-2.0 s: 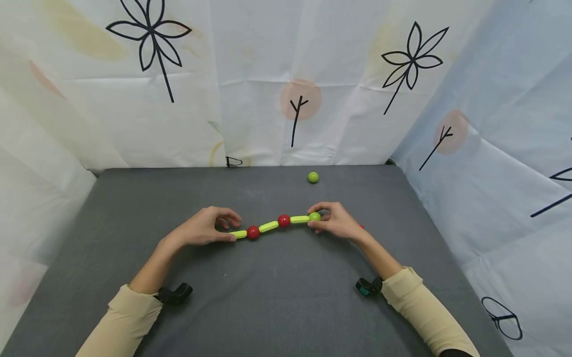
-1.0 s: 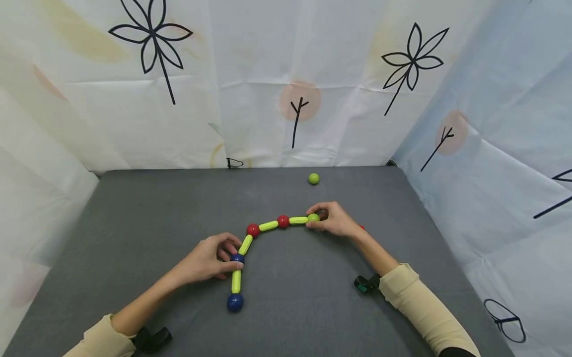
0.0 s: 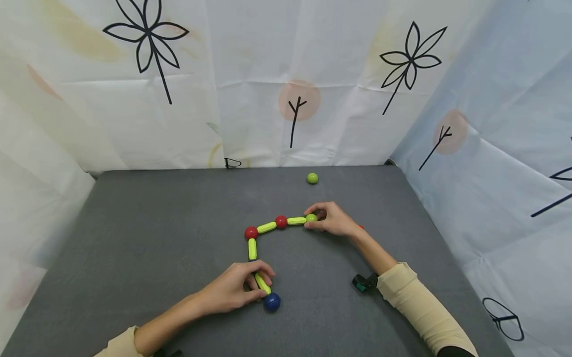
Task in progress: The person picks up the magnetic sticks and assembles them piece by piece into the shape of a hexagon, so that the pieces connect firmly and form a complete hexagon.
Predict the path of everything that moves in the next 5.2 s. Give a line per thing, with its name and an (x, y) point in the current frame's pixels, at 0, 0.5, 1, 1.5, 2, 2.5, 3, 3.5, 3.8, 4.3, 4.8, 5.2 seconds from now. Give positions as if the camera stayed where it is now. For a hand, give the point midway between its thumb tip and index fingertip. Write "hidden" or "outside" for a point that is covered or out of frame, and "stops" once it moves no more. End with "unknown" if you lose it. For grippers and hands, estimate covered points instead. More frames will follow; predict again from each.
magnetic chain of lime sticks and colored balls: (252, 233) (257, 254) (253, 234) stops
red magnetic stick: hidden hidden (353, 228) (352, 227) (351, 220) (329, 217) (324, 216) (325, 217) (326, 221) stops
lime green magnetic ball: (312, 178) (312, 178) (312, 178) (312, 178) (312, 178) (312, 178) (312, 178) (312, 178) (312, 178) (313, 179) (322, 181) (333, 189)
left hand: (270, 289) (279, 242) (302, 210) (310, 221) (312, 219) (312, 216) (315, 218) (318, 219) stops
right hand: (304, 222) (309, 222) (329, 214) (353, 223) (353, 220) (332, 216) (328, 215) (330, 200) (326, 178) (311, 178) (318, 181) (329, 190)

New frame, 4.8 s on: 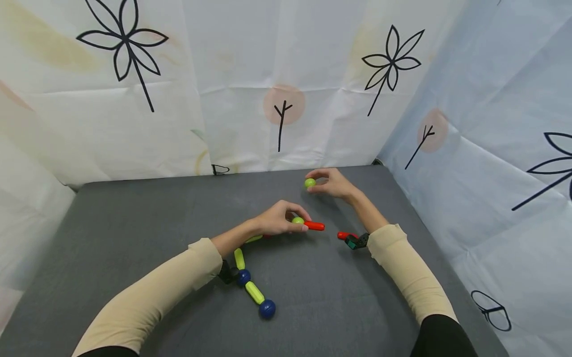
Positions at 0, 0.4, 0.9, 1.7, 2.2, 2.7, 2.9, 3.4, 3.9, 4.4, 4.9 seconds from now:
magnetic chain of lime sticks and colored balls: (248, 241) (246, 242) (246, 242) (239, 258) (240, 262) (239, 264) (238, 264) stops
lime green magnetic ball: (310, 183) (321, 191) (329, 223) (328, 228) (327, 228) (325, 234) (324, 236) stops
red magnetic stick: (346, 236) (346, 236) (346, 236) (346, 236) (346, 236) (346, 236) (346, 236) (345, 237) (336, 244) (334, 250) (331, 252)
left hand: (308, 227) (306, 227) (305, 226) (312, 226) (322, 230) (322, 235) (321, 237) (318, 239) stops
right hand: (306, 184) (317, 193) (326, 225) (327, 230) (327, 230) (334, 231) (343, 230) (344, 238) (337, 245) (328, 240) (325, 242)

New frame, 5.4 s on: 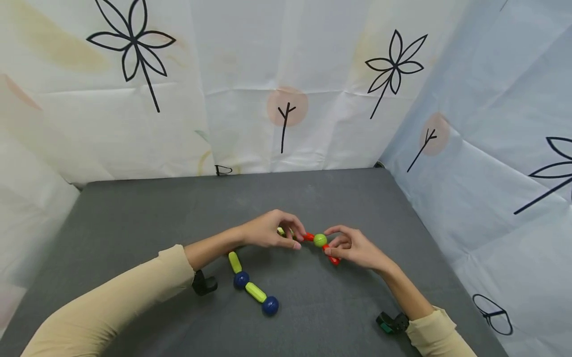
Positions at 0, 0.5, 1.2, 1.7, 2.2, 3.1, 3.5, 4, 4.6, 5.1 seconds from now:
magnetic chain of lime sticks and colored balls: (234, 261) (228, 245) (225, 248) (223, 248) (223, 248) (221, 247) (224, 246) (231, 247) (235, 252) (235, 251)
red magnetic stick: (307, 237) (301, 238) (291, 238) (286, 235) (282, 234) (282, 235) (282, 236) (286, 233) (286, 230) (288, 228)
lime green magnetic ball: (320, 240) (314, 247) (301, 251) (293, 249) (288, 248) (287, 250) (287, 249) (292, 246) (291, 246) (297, 243)
red magnetic stick: (332, 255) (323, 264) (303, 270) (293, 268) (284, 266) (284, 268) (283, 269) (288, 264) (290, 263) (294, 259)
left hand: (300, 244) (275, 268) (253, 292) (264, 295) (268, 290) (231, 243) (236, 239) (247, 239) (252, 223) (252, 222)
right hand: (325, 244) (316, 250) (302, 254) (290, 253) (284, 251) (283, 243) (278, 235) (281, 232) (279, 225) (281, 225)

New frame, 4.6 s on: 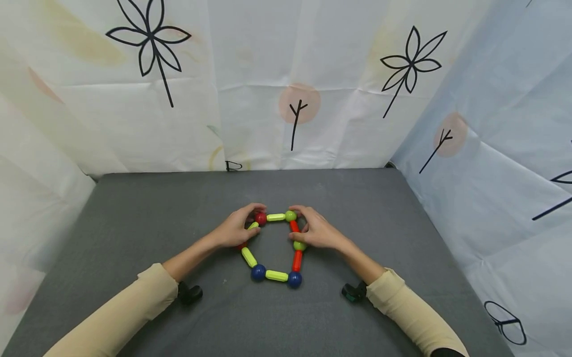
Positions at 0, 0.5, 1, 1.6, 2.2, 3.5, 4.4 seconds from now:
magnetic chain of lime sticks and colored balls: (244, 248) (244, 246) (248, 237) (249, 238) (246, 242) (248, 224) (247, 222)
red magnetic stick: (295, 228) (297, 226) (298, 227) (299, 228) (299, 228) (298, 212) (299, 211)
lime green magnetic ball: (299, 244) (306, 241) (306, 240) (309, 239) (309, 239) (306, 223) (307, 221)
red magnetic stick: (298, 261) (302, 257) (302, 257) (304, 254) (305, 254) (302, 237) (302, 234)
left hand: (261, 219) (261, 219) (260, 226) (259, 230) (245, 234) (247, 219) (252, 220)
right hand: (288, 223) (290, 223) (293, 229) (296, 232) (299, 234) (304, 221) (298, 215)

